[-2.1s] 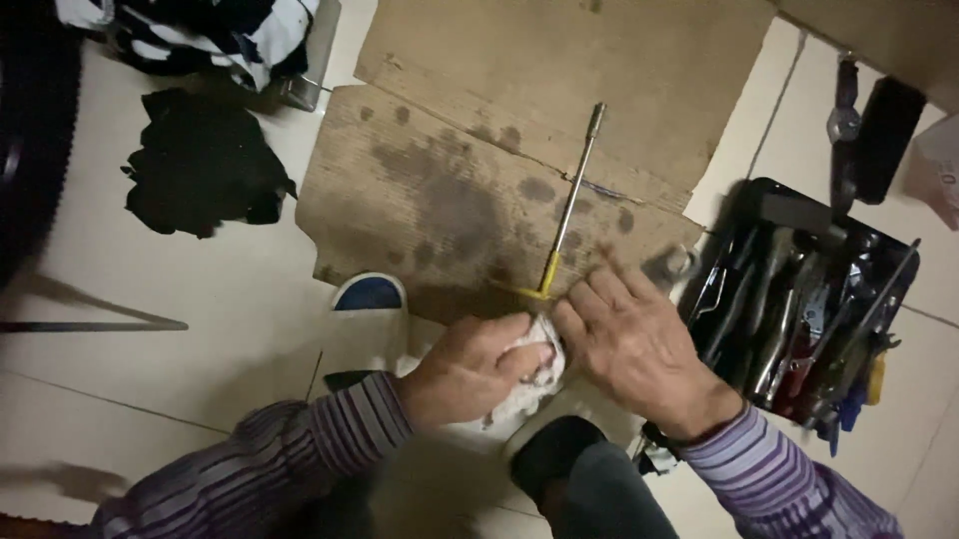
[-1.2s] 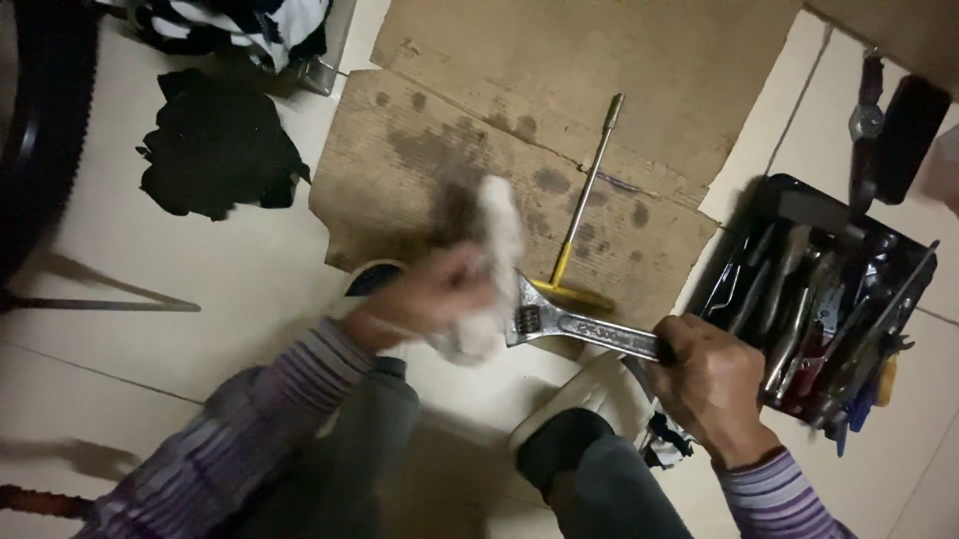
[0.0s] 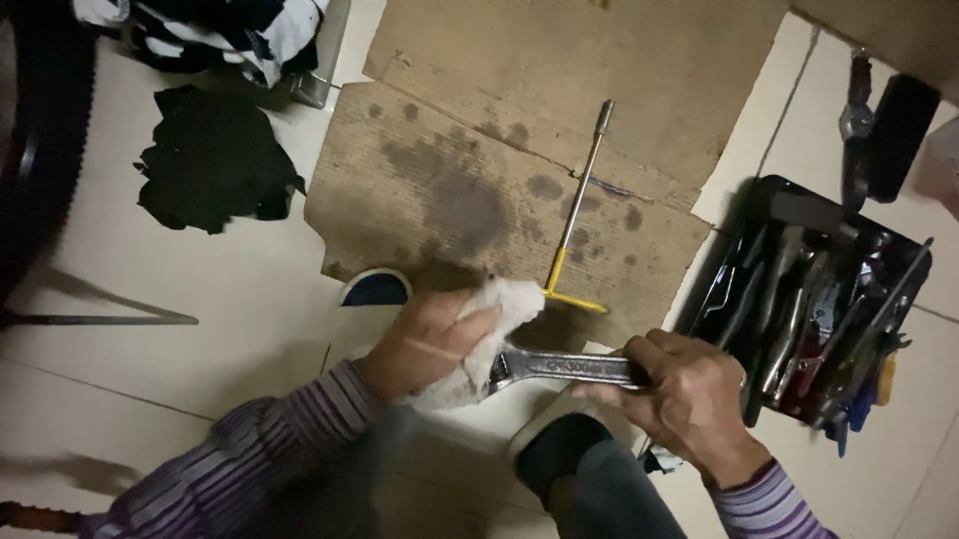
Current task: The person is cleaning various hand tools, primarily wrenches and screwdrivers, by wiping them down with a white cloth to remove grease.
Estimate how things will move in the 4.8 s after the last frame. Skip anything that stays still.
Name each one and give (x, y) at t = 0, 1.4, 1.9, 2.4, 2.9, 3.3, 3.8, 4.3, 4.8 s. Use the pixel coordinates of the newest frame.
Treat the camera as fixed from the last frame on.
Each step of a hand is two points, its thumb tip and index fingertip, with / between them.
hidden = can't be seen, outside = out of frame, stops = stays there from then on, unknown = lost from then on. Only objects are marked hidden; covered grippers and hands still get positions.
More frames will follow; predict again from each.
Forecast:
large steel adjustable wrench: (581, 367) (641, 296) (537, 315) (550, 330) (541, 330) (536, 327) (566, 275) (542, 284) (555, 281)
white cleaning cloth: (479, 344) (450, 222) (500, 213) (464, 251) (487, 209) (471, 210) (489, 262) (466, 253) (414, 174)
left hand: (489, 327)/(486, 329) (405, 208)/(437, 193) (473, 219)/(486, 221) (467, 224)/(470, 248) (489, 252)/(495, 206) (456, 193)/(468, 206) (436, 207)/(478, 185) (449, 210)/(473, 228) (351, 174)/(399, 140)
right hand: (580, 387)/(627, 376) (680, 349)/(611, 385) (569, 336)/(530, 396) (591, 343)/(571, 413) (577, 338)/(551, 413) (578, 341)/(553, 413) (571, 335)/(597, 335) (559, 360)/(573, 358) (567, 357)/(588, 366)

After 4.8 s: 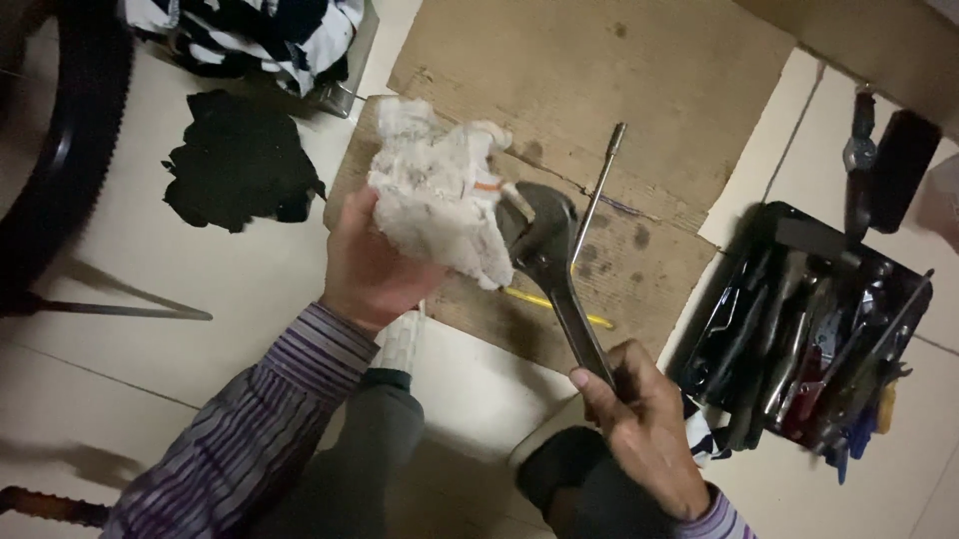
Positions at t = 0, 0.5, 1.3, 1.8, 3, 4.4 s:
large steel adjustable wrench: (566, 302) (517, 373) (541, 327) (545, 324) (546, 331) (567, 300)
white cleaning cloth: (439, 195) (443, 204) (477, 259) (480, 255) (476, 291) (475, 252)
left hand: (380, 192)/(426, 162) (362, 192)/(417, 167) (492, 250)/(504, 244) (500, 270)/(496, 268) (493, 301)/(503, 307) (475, 274)/(495, 261)
right hand: (576, 377)/(596, 388) (554, 430)/(570, 432) (550, 381)/(557, 387) (559, 384)/(562, 385) (566, 396)/(579, 402) (570, 371)/(583, 380)

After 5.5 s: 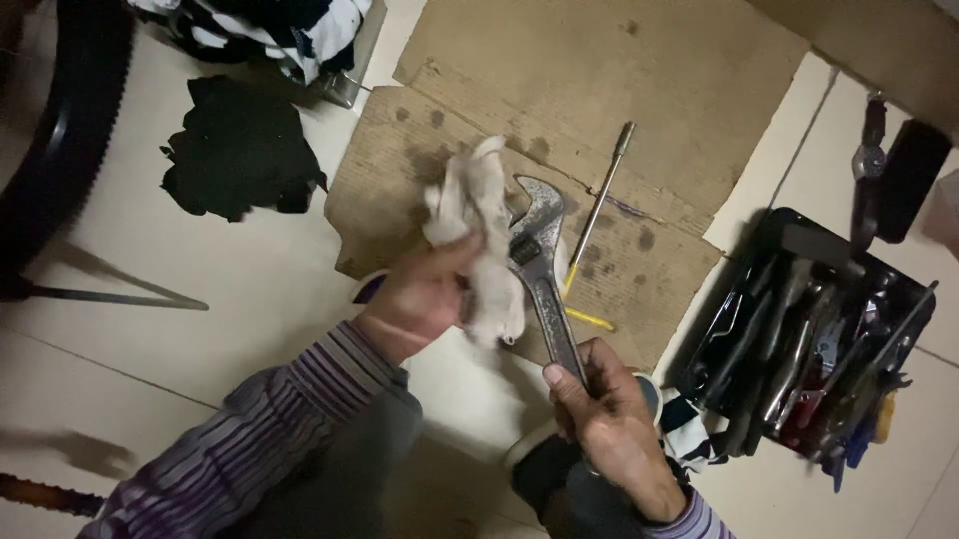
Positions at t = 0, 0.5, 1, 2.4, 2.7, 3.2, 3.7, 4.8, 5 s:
large steel adjustable wrench: (550, 308) (543, 325) (545, 319) (549, 338) (549, 319) (547, 309) (546, 249) (508, 291) (496, 283)
white cleaning cloth: (479, 244) (475, 269) (476, 271) (432, 224) (515, 305) (514, 294) (532, 274) (489, 261) (476, 253)
left hand: (471, 239)/(496, 215) (506, 282)/(513, 266) (503, 278)/(509, 261) (396, 178)/(450, 193) (481, 246)/(509, 250) (505, 246)/(521, 286) (531, 272)/(556, 269) (504, 229)/(510, 243) (485, 203)/(500, 247)
right hand: (551, 375)/(560, 380) (551, 383)/(555, 386) (563, 384)/(570, 390) (557, 405)/(567, 413) (546, 383)/(554, 392) (541, 375)/(540, 360) (554, 363)/(556, 332) (520, 369)/(521, 370) (514, 372)/(524, 373)

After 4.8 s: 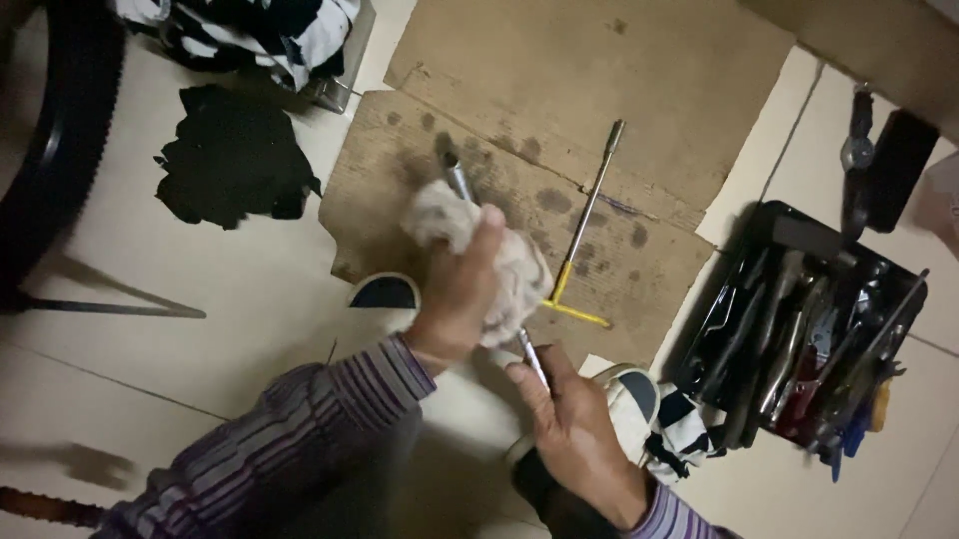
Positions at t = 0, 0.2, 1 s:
large steel adjustable wrench: (506, 292) (495, 284) (518, 251)
white cleaning cloth: (487, 262) (474, 255) (524, 280)
left hand: (502, 230)/(508, 245) (482, 206)/(497, 249) (541, 263)/(565, 272)
right hand: (518, 369)/(520, 370) (513, 372)/(523, 374) (529, 367)/(534, 356)

